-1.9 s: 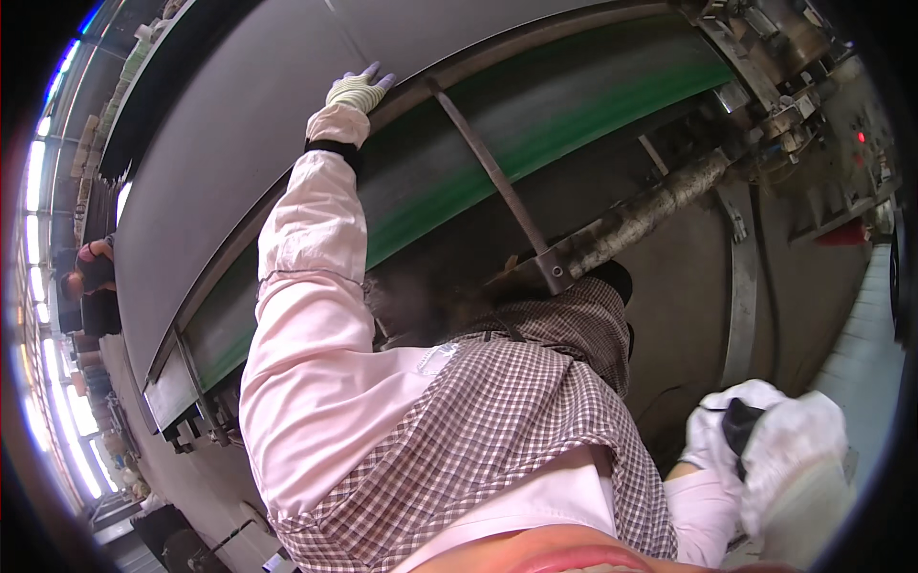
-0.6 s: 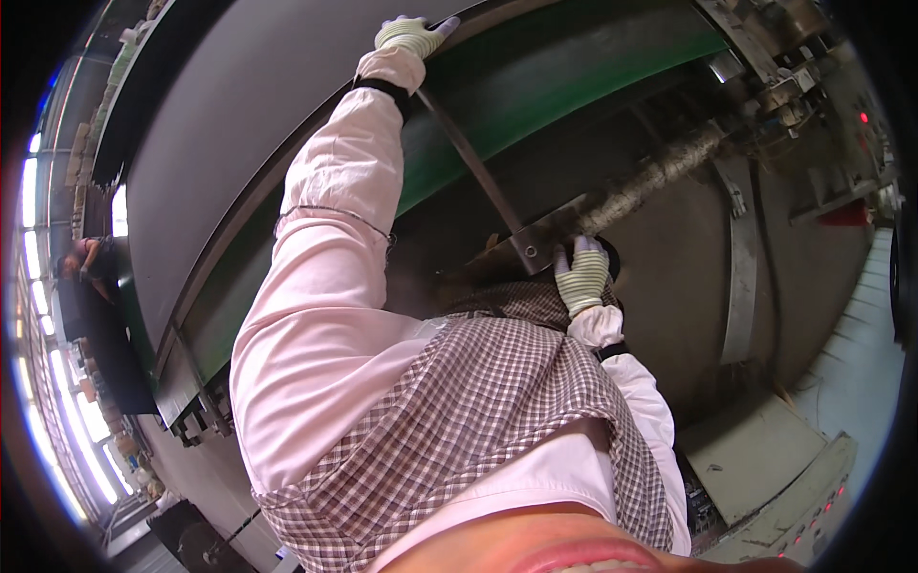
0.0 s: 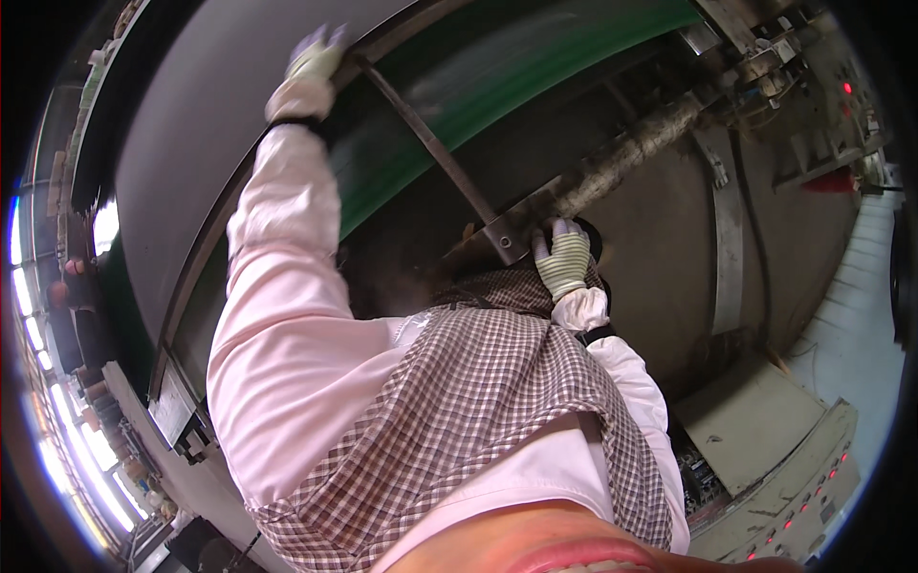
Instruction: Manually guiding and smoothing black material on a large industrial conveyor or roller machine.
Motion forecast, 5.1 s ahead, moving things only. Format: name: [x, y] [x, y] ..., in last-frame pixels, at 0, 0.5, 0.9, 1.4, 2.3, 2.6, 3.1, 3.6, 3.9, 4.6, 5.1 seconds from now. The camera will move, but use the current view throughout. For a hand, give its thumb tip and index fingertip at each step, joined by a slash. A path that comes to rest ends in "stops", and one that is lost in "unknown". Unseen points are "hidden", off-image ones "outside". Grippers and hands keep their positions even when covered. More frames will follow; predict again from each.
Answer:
large black sheet: [222, 93] [210, 120] [221, 114] [265, 88] hidden hidden hidden hidden hidden hidden hidden
large black sheet: hidden [120, 293] [120, 293] [132, 260] [152, 186] [160, 171] [177, 140] [162, 157] [163, 163] [173, 165] [220, 133]
large black sheet: hidden hidden hidden hidden hidden hidden hidden hidden hidden [118, 297] [134, 263]
left hand: [340, 35]/[322, 27] [267, 108]/[251, 115] [262, 110]/[243, 107] [233, 165]/[219, 159] [221, 153]/[199, 162] [226, 157]/[218, 165] [253, 129]/[243, 130] [371, 36]/[347, 40] [439, 2]/outside [242, 141]/[229, 149] [213, 183]/[193, 186]
right hand: [536, 232]/[546, 226] [544, 226]/[556, 219] [552, 224]/[569, 211] [553, 226]/[573, 211] [546, 227]/[561, 215] [545, 224]/[562, 211] [543, 224]/[561, 211] [543, 224]/[559, 214] [544, 224]/[560, 213] [551, 221]/[565, 214] [557, 224]/[573, 212]

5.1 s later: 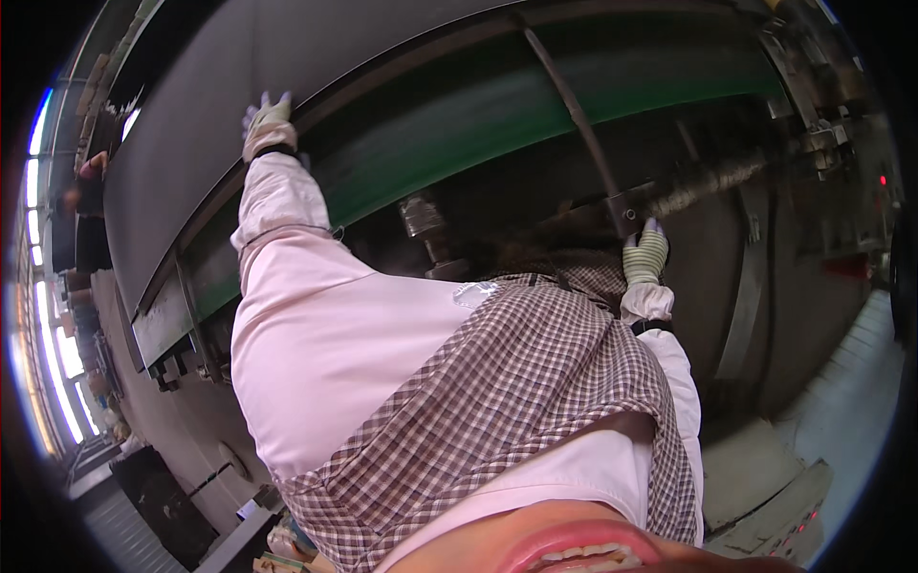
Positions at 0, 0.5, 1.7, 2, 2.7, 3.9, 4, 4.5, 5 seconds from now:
large black sheet: [351, 29] outside hidden hidden hidden hidden hidden hidden hidden
large black sheet: [179, 143] [263, 53] outside outside outside [388, 2] [385, 3] outside outside
large black sheet: hidden hidden hidden hidden [141, 176] [180, 127] [182, 123] [245, 55] [295, 15]
left hand: [295, 91]/[269, 89] [391, 33]/[367, 31] [381, 38]/[359, 40] [475, 12]/[449, 9] [614, 3]/outside [300, 90]/[271, 90] [289, 103]/[264, 103] [398, 34]/[373, 33] [359, 41]/[334, 37]

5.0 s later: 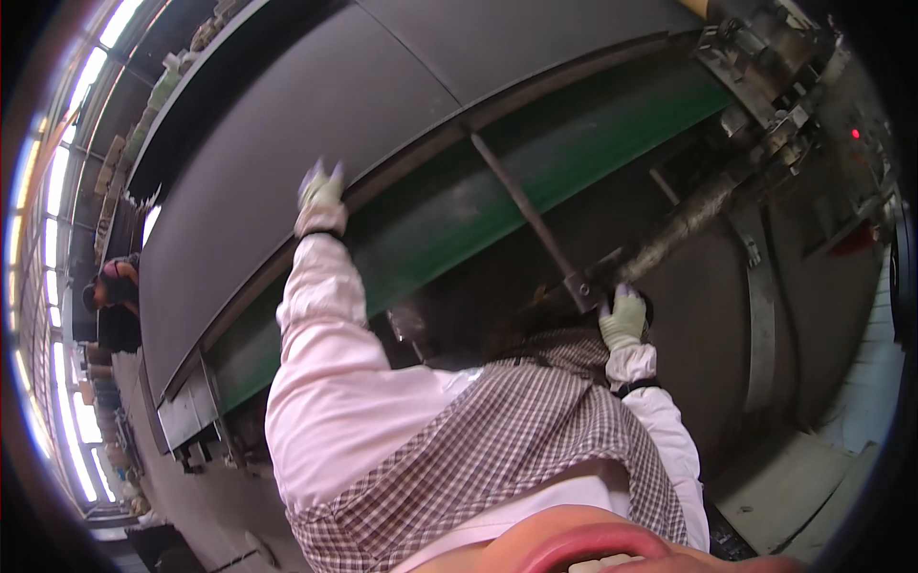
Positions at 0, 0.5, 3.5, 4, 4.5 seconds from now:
large black sheet: [273, 158] [326, 109] [774, 83] stops

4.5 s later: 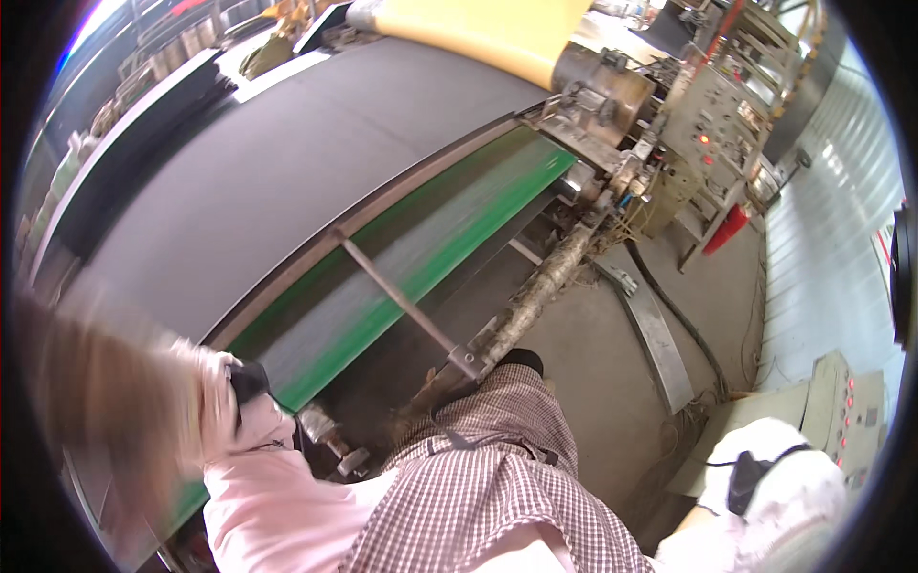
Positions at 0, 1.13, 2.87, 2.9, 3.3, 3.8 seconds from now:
large black sheet: hidden [242, 194] [314, 147] stops
large black sheet: hidden hidden [128, 336] [132, 326] [151, 300] [193, 253]
right hand: outside [488, 377]/[497, 371] [502, 379]/[505, 361] [502, 379]/[504, 362] [498, 377]/[503, 364] [493, 378]/[499, 367]

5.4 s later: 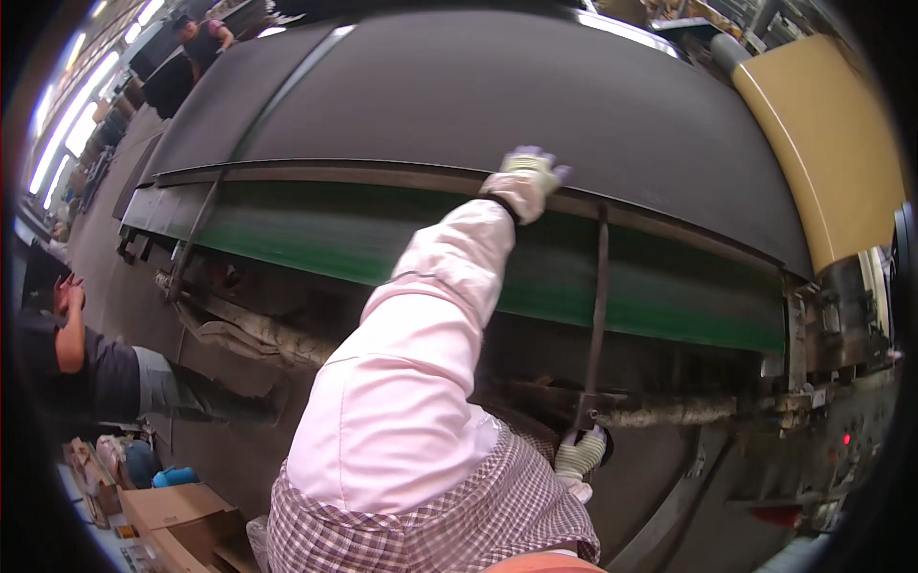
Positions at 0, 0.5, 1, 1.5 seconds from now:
large black sheet: [509, 100] [526, 106] [606, 111] [694, 161]
large black sheet: [222, 100] [222, 100] [287, 83] [492, 91]
left hand: [566, 172]/[550, 161] [460, 153]/[450, 155] [414, 155]/[401, 129] [542, 167]/[522, 147]

